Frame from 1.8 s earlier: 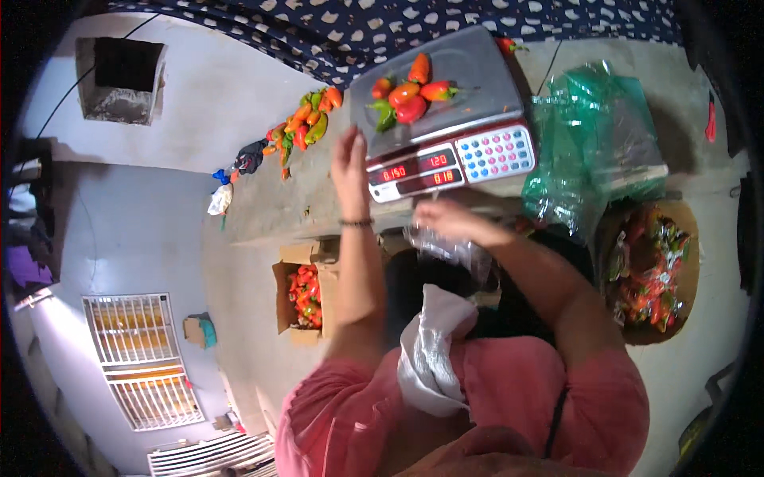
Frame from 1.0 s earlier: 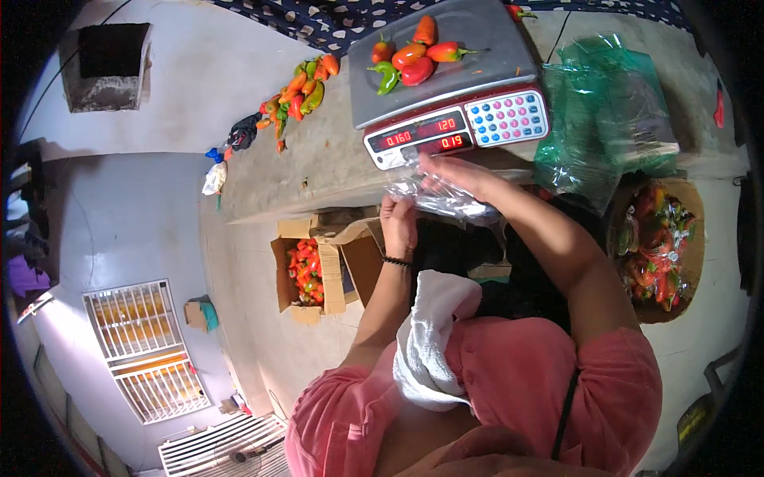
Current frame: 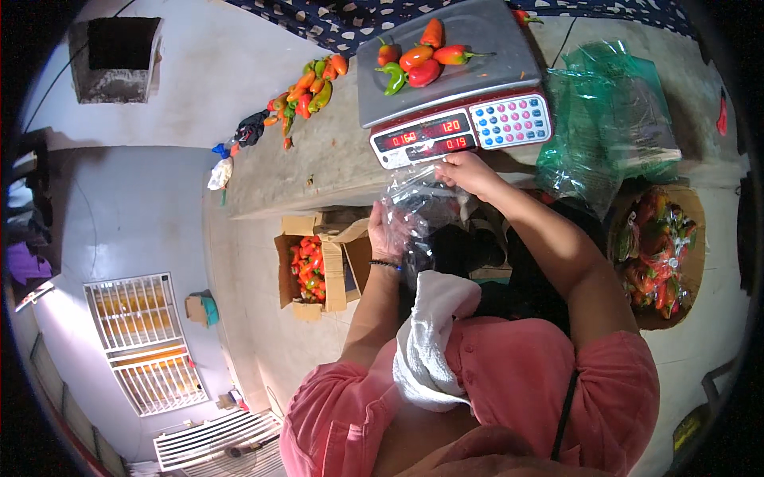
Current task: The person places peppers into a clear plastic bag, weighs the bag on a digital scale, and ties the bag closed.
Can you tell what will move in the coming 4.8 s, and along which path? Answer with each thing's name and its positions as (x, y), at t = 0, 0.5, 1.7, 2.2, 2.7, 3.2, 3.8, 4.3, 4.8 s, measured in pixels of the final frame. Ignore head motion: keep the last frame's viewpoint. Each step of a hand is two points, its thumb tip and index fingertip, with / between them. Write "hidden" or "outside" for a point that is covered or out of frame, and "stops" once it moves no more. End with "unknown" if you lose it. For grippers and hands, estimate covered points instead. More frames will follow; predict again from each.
clear plastic bag: (418, 209) (421, 233) (417, 197) (422, 212) (422, 210) (426, 201) (428, 191) (435, 219) (469, 245)
left hand: (375, 202)/(394, 194) (377, 284)/(379, 269) (370, 223)/(362, 212) (382, 200)/(385, 193) (415, 212)/(409, 214) (397, 218)/(390, 213) (407, 192)/(408, 190) (415, 193)/(421, 194) (413, 200)/(419, 207)
right hand: (435, 167)/(438, 176) (440, 187)/(449, 185) (454, 205)/(443, 191) (466, 224)/(443, 220) (433, 231)/(422, 216) (430, 174)/(429, 182) (433, 190)/(435, 194) (424, 197)/(431, 185) (417, 228)/(422, 193)

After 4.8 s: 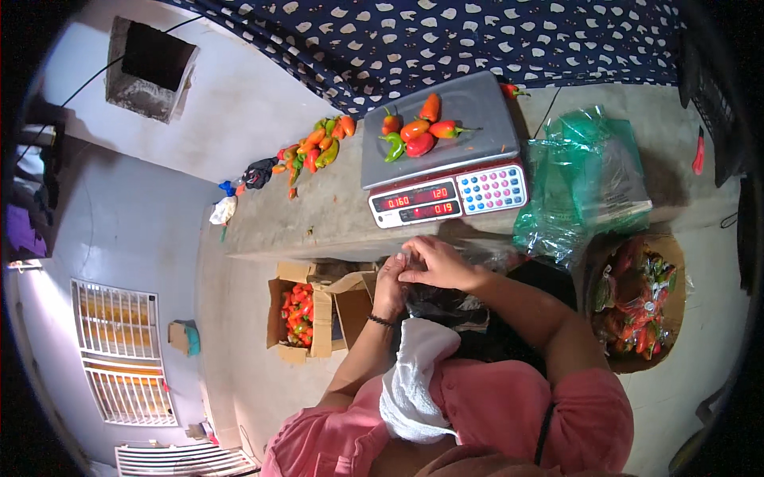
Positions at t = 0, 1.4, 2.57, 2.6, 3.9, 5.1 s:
clear plastic bag: (448, 298) (369, 302) (363, 312) (362, 312) (383, 341) (464, 312)
left hand: (401, 256)/(405, 262) (294, 317)/(305, 304) (289, 317)/(297, 306) (290, 317)/(296, 307) (351, 343)/(357, 330) (448, 290)/(456, 289)
right hand: (402, 280)/(409, 250) (449, 270)/(445, 260) (438, 300)/(427, 292) (438, 301)/(428, 291) (422, 322)/(438, 263) (450, 281)/(452, 265)

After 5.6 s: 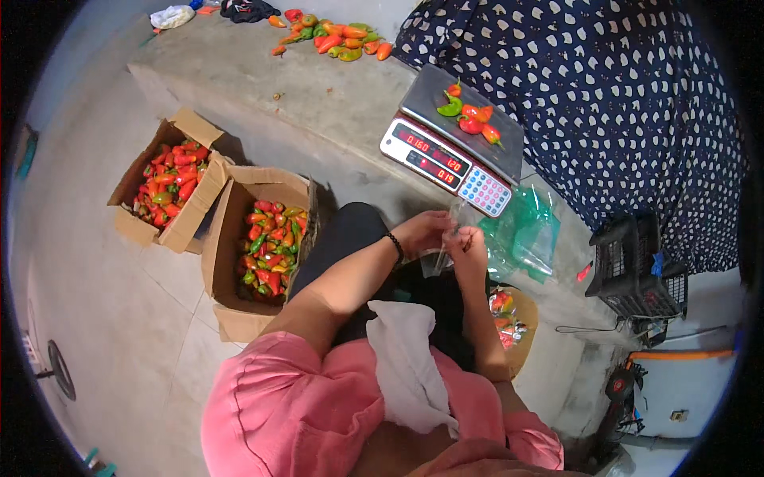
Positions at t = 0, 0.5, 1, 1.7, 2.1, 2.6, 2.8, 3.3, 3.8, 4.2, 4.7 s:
clear plastic bag: (446, 244) (448, 238) (452, 230) (448, 229) (449, 233) (447, 237) (447, 238) (458, 238) (454, 242) (452, 234) (452, 223)
left hand: (449, 221)/(454, 223) (454, 221)/(455, 227) (450, 220)/(452, 223) (453, 223)/(450, 226) (451, 222)/(449, 223) (450, 223)/(450, 220) (451, 226)/(451, 222) (442, 210)/(443, 205) (449, 236)/(451, 233) (452, 224)/(452, 223) (452, 219)/(456, 207)
right hand: (448, 237)/(457, 232) (457, 230)/(454, 233) (470, 227)/(468, 230) (463, 228)/(461, 228) (465, 230)/(464, 230) (458, 232)/(460, 233) (468, 233)/(468, 235) (489, 228)/(480, 229) (476, 235)/(472, 228) (473, 229)/(469, 223) (470, 227)/(467, 211)

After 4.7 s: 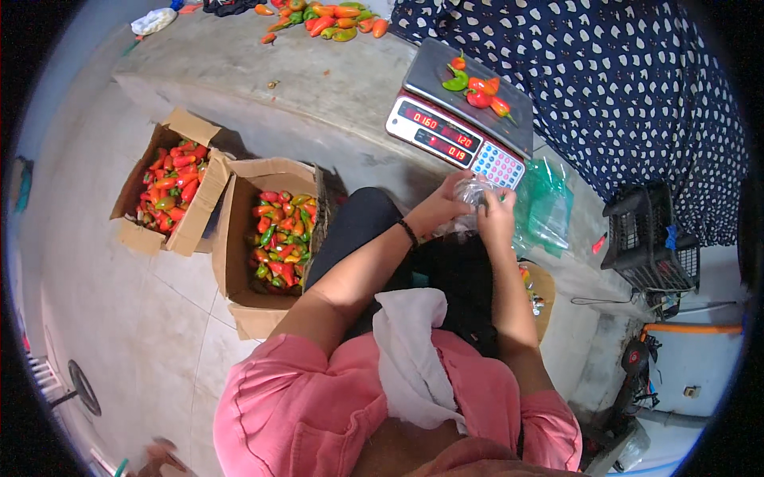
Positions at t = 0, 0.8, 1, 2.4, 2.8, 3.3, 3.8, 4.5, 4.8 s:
clear plastic bag: (468, 203) (463, 210) (477, 207) (454, 189) (463, 194) (462, 192) (449, 202) (444, 205) (441, 200)
handful of red and orange peppers: (486, 95) (486, 95) (486, 95) (484, 88) (483, 92) (513, 111) (480, 186) (467, 196) (464, 199)
left hand: (468, 199)/(472, 186) (453, 200)/(462, 193) (458, 204)/(469, 189) (439, 188)/(440, 177) (445, 191)/(447, 181) (444, 189)/(444, 172) (445, 193)/(443, 168) (447, 195)/(456, 169) (451, 197)/(453, 169)
right hand: (486, 206)/(483, 190) (481, 213)/(484, 211) (502, 209)/(504, 200) (468, 105)/(485, 70) (471, 105)/(482, 84) (514, 93)/(517, 93) (492, 174)/(480, 164) (463, 180)/(452, 182) (468, 184)/(458, 177)

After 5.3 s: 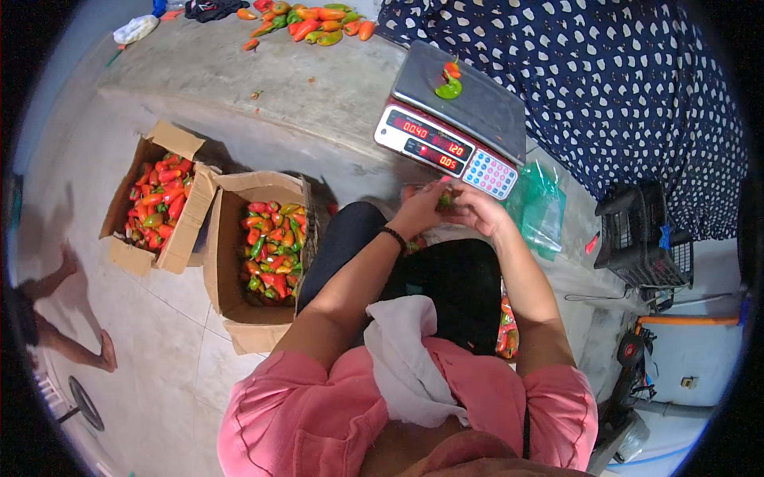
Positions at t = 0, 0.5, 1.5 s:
clear plastic bag: (427, 205) (415, 201) (442, 225)
handful of red and orange peppers: (430, 200) (408, 196) hidden
green pepper and small orange pepper pair: (450, 81) (448, 82) (467, 236)
left hand: (443, 213)/(446, 183) (433, 203)/(435, 174) (450, 228)/(464, 198)
right hand: (456, 200)/(444, 187) (444, 83)/(457, 64) (455, 215)/(455, 202)

